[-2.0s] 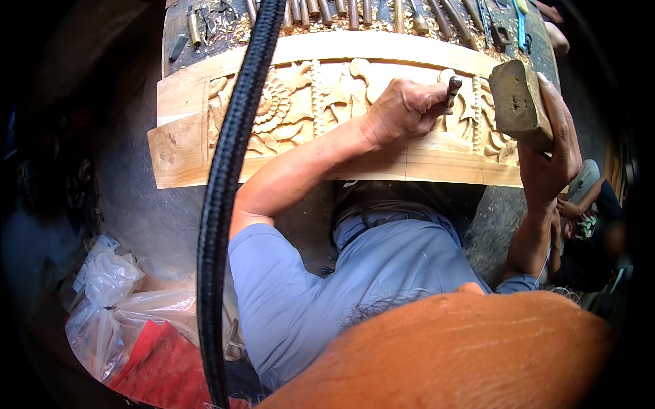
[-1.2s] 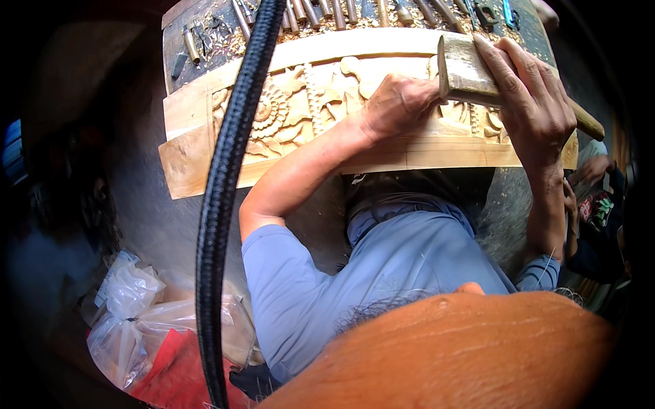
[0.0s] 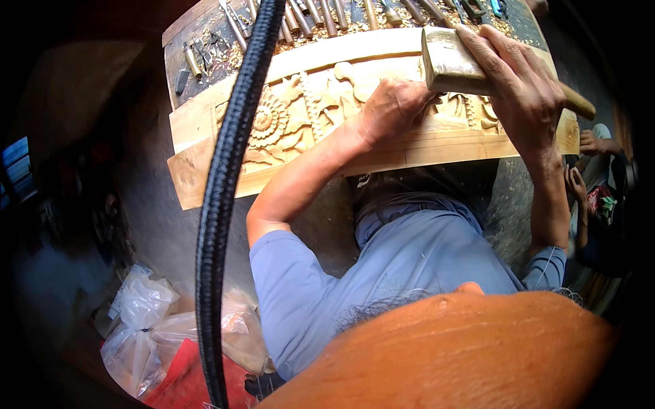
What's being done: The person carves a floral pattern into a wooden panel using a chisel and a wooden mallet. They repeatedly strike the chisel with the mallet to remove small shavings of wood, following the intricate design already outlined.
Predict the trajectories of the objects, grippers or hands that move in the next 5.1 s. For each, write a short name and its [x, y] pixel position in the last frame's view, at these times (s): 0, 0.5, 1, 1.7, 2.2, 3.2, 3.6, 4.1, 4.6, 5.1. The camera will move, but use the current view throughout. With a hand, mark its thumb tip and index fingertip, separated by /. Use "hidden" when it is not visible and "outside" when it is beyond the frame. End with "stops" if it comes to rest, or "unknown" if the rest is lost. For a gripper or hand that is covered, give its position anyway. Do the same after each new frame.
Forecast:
wooden mallet: [489, 72] [486, 72] [504, 63] [499, 68] [514, 67] [488, 70] [498, 76] [502, 117] [492, 112] [472, 85]
slim dark metal chisel: [430, 95] [424, 74] [429, 80] [430, 79] [429, 77] [425, 81] [410, 79] [399, 80] [408, 88] [392, 78]
left hand: [435, 99]/[432, 92] [433, 94]/[429, 88] [428, 97]/[431, 86] [429, 96]/[432, 85] [429, 96]/[429, 87] [432, 101]/[430, 92] [417, 91]/[421, 85] [411, 93]/[412, 85] [416, 100]/[418, 94] [423, 104]/[432, 93]
right hand: [493, 64]/[470, 29] [484, 69]/[477, 29] [487, 69]/[495, 26] [495, 74]/[509, 29] [493, 79]/[515, 36] [485, 73]/[493, 31] [507, 71]/[505, 38] [495, 116]/[507, 89] [490, 114]/[498, 85] [456, 81]/[451, 42]

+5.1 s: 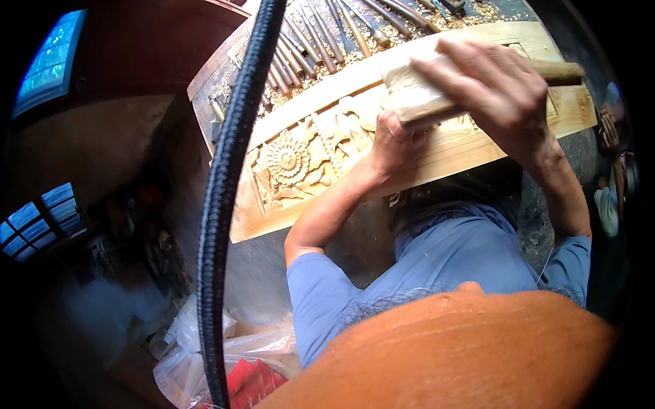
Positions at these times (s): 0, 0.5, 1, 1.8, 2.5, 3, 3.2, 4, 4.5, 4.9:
wooden mallet: [466, 87] [514, 81] [531, 100] [517, 96] [528, 103] [528, 102] [522, 99] [526, 98] [528, 86] [511, 78]
slim dark metal chisel: [395, 96] [372, 92] [343, 80] [341, 83] [291, 79] [302, 74] [349, 7] outside [387, 59] [396, 62]
left hand: [433, 115]/[438, 102] [400, 93]/[401, 89] [361, 80]/[354, 74] [362, 82]/[354, 79] [308, 70]/[303, 69] [318, 67]/[314, 61] [378, 7]/[376, 3] outside [398, 68]/[400, 59] [403, 68]/[402, 62]
right hand: [451, 86]/[427, 47] [513, 73]/[506, 42] [532, 103]/[534, 73] [522, 103]/[524, 70] [531, 105]/[538, 81] [525, 102]/[535, 78] [519, 99]/[525, 69] [525, 100]/[528, 68] [521, 89]/[529, 58] [504, 83]/[510, 45]

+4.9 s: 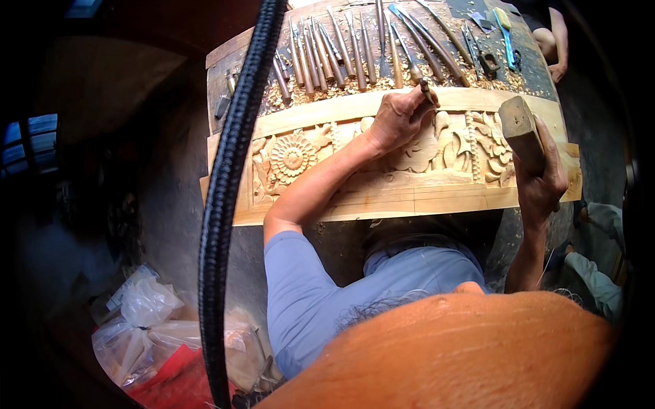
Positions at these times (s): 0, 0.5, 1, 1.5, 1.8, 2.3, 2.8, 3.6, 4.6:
wooden mallet: [527, 143] [535, 104] [499, 97] [498, 96] [506, 75] [504, 84] [518, 64] [510, 104] [515, 153]
slim dark metal chisel: [429, 96] [449, 91] [444, 101] [440, 83] [446, 90] [444, 86] [442, 86] [419, 78] [349, 121]
left hand: [433, 104]/[434, 99] [443, 104]/[438, 102] [439, 105]/[444, 103] [440, 102]/[442, 95] [442, 106]/[440, 100] [442, 103]/[442, 96] [441, 103]/[442, 97] [426, 94]/[430, 94] [343, 118]/[356, 109]
right hand: [519, 145]/[537, 117] [524, 99]/[552, 81] [495, 91]/[485, 62] [503, 91]/[488, 61] [496, 86]/[506, 53] [503, 85]/[507, 53] [504, 79]/[519, 51] [501, 100]/[500, 66] unknown

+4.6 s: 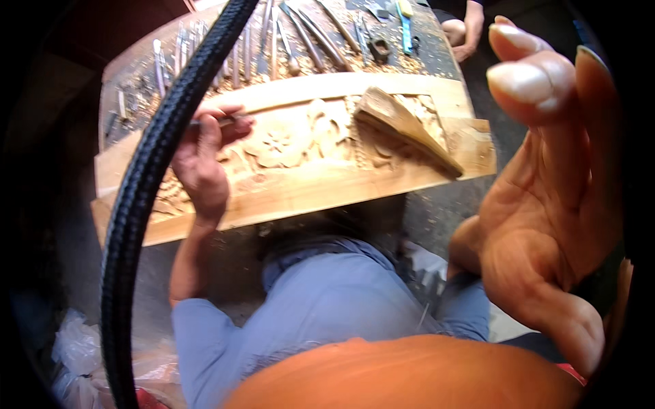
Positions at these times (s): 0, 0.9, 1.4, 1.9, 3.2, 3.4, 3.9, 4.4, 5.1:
wooden mallet: [402, 127] [402, 127] [402, 127] [402, 127] [402, 127] [424, 103] [433, 30] [358, 42] [364, 17]
slim dark metal chisel: [213, 122] [199, 135] [194, 138] [206, 143] [296, 83] [296, 84] [317, 86] [316, 87] [307, 83]
left hand: [205, 118]/[220, 108] [205, 128]/[219, 121] [199, 136]/[212, 126] [216, 136]/[227, 129] [304, 97]/[307, 94] [304, 98]/[306, 95] [317, 100]/[316, 94] [315, 104]/[312, 98] [313, 98]/[308, 95]
right hand: [561, 335]/[587, 153] [533, 329]/[578, 181] unknown

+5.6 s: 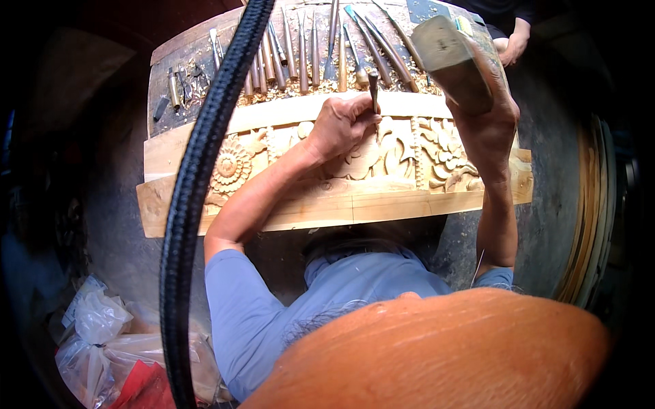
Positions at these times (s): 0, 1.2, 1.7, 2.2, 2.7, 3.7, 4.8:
wooden mallet: [458, 72] [479, 84] [438, 105] [441, 101] [453, 95] [443, 110] [478, 167]
slim dark metal chisel: [375, 100] [372, 107] [380, 120] [384, 111] [384, 109] [377, 119] [300, 74]
left hand: [379, 118]/[375, 114] [377, 125]/[375, 121] [379, 128]/[378, 124] [383, 130]/[381, 125] [385, 131]/[381, 125] [374, 128]/[377, 125] [318, 79]/[320, 77]
right hand: [445, 87]/[453, 43] [446, 97]/[459, 58] [443, 101]/[433, 65] [449, 104]/[444, 68] [444, 105]/[457, 68] [453, 107]/[446, 74] [475, 166]/[492, 144]

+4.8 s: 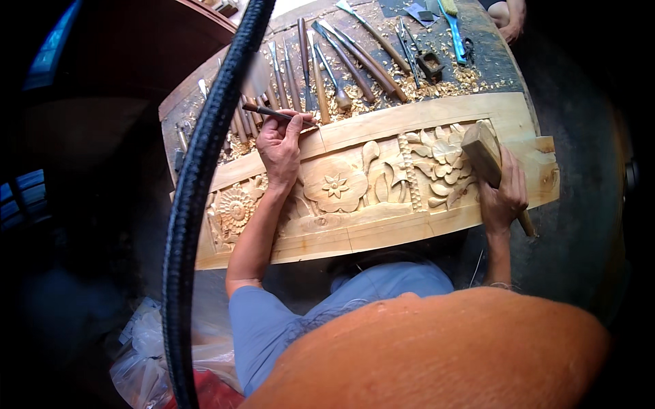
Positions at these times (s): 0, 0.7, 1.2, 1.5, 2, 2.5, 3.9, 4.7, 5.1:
wooden mallet: [492, 169] [486, 169] [486, 167] [492, 167] [495, 165] [408, 152] [314, 119] [316, 130] [317, 133]
slim dark metal chisel: [278, 116] [415, 43] [222, 111] [210, 158] [264, 154] hidden [291, 148] [294, 156] [294, 156]
left hand: [297, 115]/[299, 112] [425, 49]/[423, 47] [241, 100]/[245, 95] [223, 149]/[224, 145] [282, 155]/[278, 150] unknown
right hand: [487, 169]/[502, 144] [479, 168]/[497, 141] [481, 171]/[496, 142] [485, 167]/[502, 143] [488, 163]/[503, 142] [407, 163]/[413, 121] [298, 111]/[251, 105] [295, 127]/[258, 115] [299, 126]/[263, 110]

